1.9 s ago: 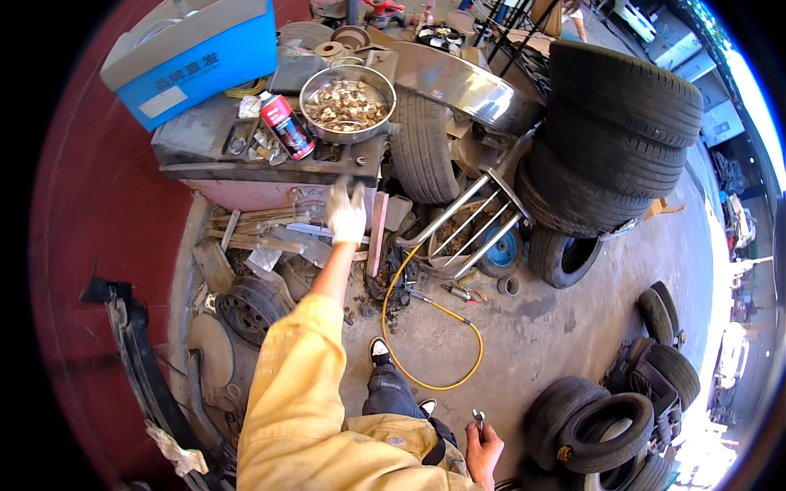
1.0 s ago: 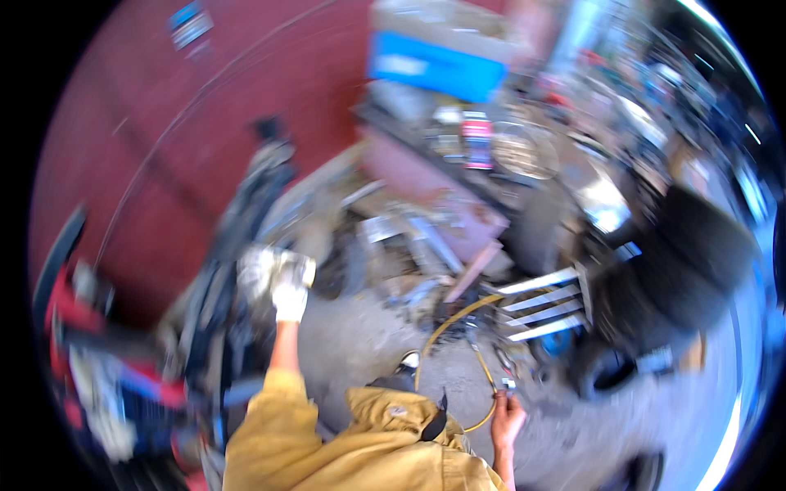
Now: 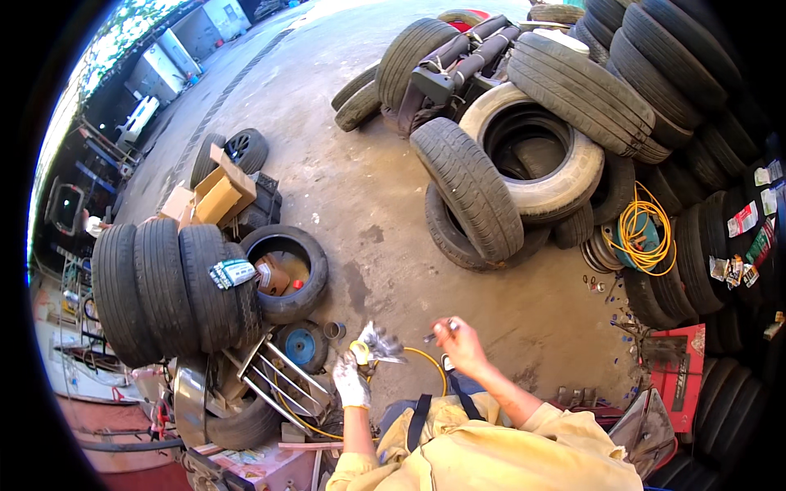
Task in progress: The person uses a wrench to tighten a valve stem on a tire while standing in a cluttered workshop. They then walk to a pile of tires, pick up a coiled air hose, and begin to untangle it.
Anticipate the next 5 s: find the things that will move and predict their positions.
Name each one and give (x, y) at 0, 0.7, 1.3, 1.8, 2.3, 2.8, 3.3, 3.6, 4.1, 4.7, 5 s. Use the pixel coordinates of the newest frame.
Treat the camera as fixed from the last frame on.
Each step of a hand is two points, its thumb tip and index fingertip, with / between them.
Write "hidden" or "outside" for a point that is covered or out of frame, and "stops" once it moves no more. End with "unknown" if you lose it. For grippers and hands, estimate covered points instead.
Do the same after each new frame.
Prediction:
small steel wrench: (438, 334) (383, 201) (311, 135) (271, 92) (272, 68) (268, 48) hidden hidden hidden hidden hidden
white work glove with yellow cuff: (376, 346) (344, 251) (299, 137) (270, 88) (267, 69) (281, 50) (275, 41) (291, 31) (306, 15) (333, 4) (357, 0)
left hand: (347, 353)/(354, 352) (336, 254)/(340, 257) (297, 136)/(299, 140) (264, 100)/(268, 103) (267, 78)/(271, 78) (274, 61)/(274, 62) (278, 46)/(279, 46) (294, 29)/(293, 31) (307, 14)/(306, 15) (330, 5)/(328, 5) (352, 2)/(352, 3)
right hand: (440, 325)/(438, 329) (378, 205)/(380, 218) (308, 138)/(312, 139) (269, 92)/(273, 92) (269, 68)/(272, 70) (266, 48)/(268, 50) (276, 40)/(277, 39) (298, 35)/(298, 36) (307, 19)/(306, 20) (331, 7)/(330, 10) (361, 0)/(359, 3)

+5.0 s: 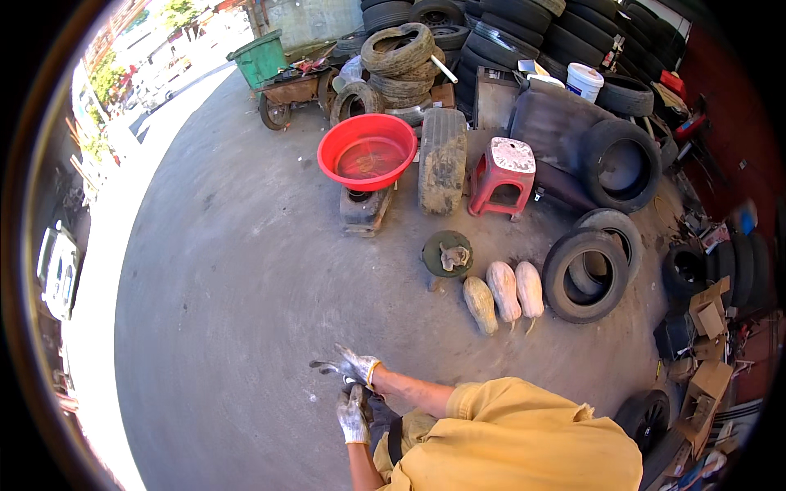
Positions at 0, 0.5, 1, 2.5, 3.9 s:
small steel wrench: hidden (385, 343) (464, 306) (532, 95) (547, 90)
white work glove with yellow cuff: (350, 366) (391, 297) (480, 269) hidden hidden
coiled gray-brown air hose: hidden hidden hidden (548, 66) (532, 85)
left hand: (355, 387)/(357, 390) (385, 317)/(383, 314) (473, 289)/(468, 295) (537, 99)/(534, 104) (543, 90)/(542, 88)
right hand: (337, 353)/(334, 372) (390, 282)/(380, 284) (480, 259)/(474, 259) (582, 140)/(579, 143) (512, 86)/(519, 84)

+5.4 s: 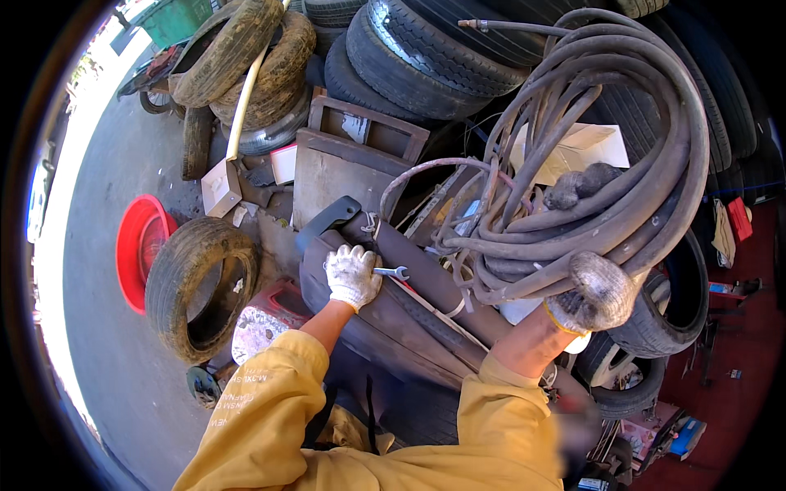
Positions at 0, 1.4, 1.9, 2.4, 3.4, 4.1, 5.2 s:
small steel wrench: (387, 273) (371, 320) (406, 237) (370, 237) (391, 285) hidden hidden
coiled gray-brown air hose: (583, 166) (488, 461) (493, 413) (489, 264) (486, 418) (497, 429) (506, 451)
left hand: (378, 267)/(369, 265) (388, 343)/(381, 353) (405, 269)/(406, 271) (383, 251)/(391, 257) (386, 299)/(378, 297) (438, 187)/(433, 178) (413, 174)/(411, 158)
right hand: (593, 277)/(636, 191) outside (500, 475)/(506, 462) (553, 355)/(545, 337) outside/(486, 484) outside/(476, 481) outside/(477, 476)

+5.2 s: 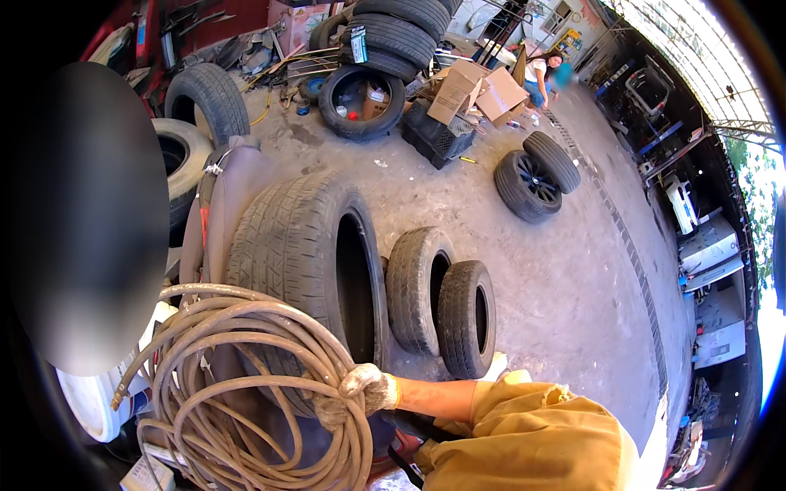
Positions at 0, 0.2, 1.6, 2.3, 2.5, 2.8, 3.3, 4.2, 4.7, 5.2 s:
small steel wrench: hidden hidden outside (275, 474) (274, 470) (278, 469) hidden hidden hidden hidden
coiled gray-brown air hose: (252, 387) (265, 397) (344, 408) (344, 400) (341, 396) (343, 396) (339, 395) (415, 434) stops
left hand: outside outside outside (249, 455)/(260, 450) (249, 451)/(257, 447) (249, 455)/(255, 444) (259, 464)/(262, 448) outside outside outside
right hand: (350, 390)/(309, 392) (349, 390)/(310, 393) (475, 330)/(434, 337) (472, 332)/(433, 337) (473, 332)/(429, 338) (473, 331)/(435, 339) (466, 336)/(431, 341) (469, 386)/(451, 393) (461, 392)/(441, 394) (463, 392)/(437, 393)

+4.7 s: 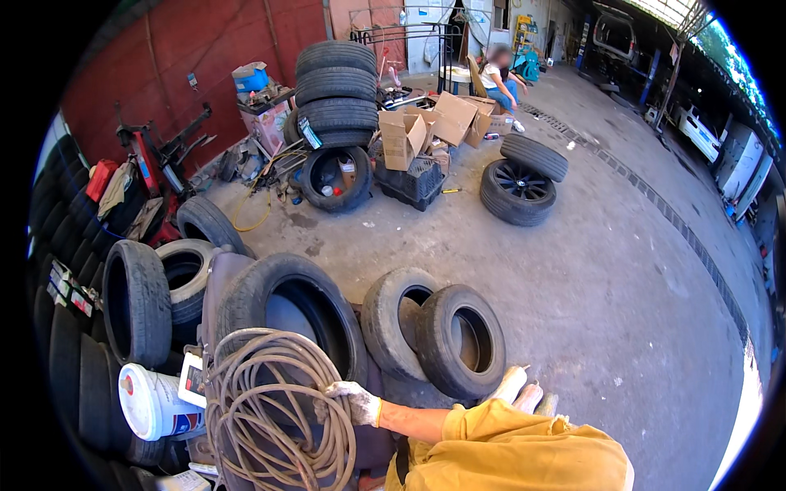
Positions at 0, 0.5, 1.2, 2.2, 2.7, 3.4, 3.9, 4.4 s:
small steel wrench: hidden hidden (279, 426) (306, 446) (320, 455) outside outside outside
coiled gray-brown air hose: (280, 411) (282, 412) (281, 407) (284, 422) (287, 433) (284, 459) (299, 433) (392, 373)
left hand: outside (239, 475)/(243, 473) (288, 426)/(292, 419) (326, 446)/(315, 437) (336, 467)/(329, 454) outside outside outside/(300, 488)
right hand: (327, 391)/(315, 392) (330, 392)/(314, 391) (320, 393)/(311, 396) (328, 433)/(311, 411) (322, 434)/(310, 425) (347, 440)/(326, 436) (405, 437)/(377, 428) (509, 392)/(471, 375)

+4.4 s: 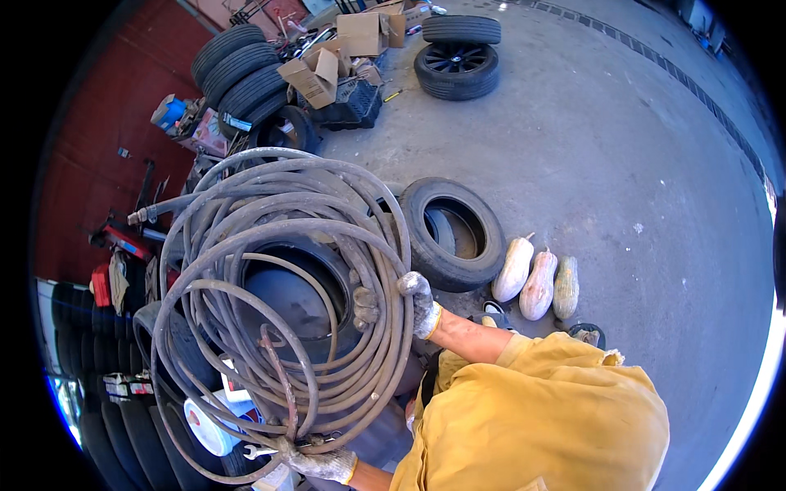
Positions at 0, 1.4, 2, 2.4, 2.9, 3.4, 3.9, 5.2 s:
small steel wrench: (263, 452) hidden hidden (446, 125) (414, 95) (390, 75) (372, 61) hidden
coiled gray-brown air hose: (282, 301) (456, 188) (435, 149) (491, 83) (504, 42) (446, 18) outside (364, 8)
left hand: (278, 447)/(277, 427) (391, 272)/(377, 255) (388, 226)/(377, 225) (463, 124)/(463, 127) (474, 83)/(479, 84) (415, 67)/(423, 71) (376, 55)/(378, 66) (328, 16)/(328, 21)
right hand: (405, 283)/(356, 277) (565, 216)/(539, 198) (507, 141)/(482, 143) (549, 77)/(531, 82) (549, 34)/(535, 38) (483, 12)/(477, 16) outside (388, 4)/(388, 8)

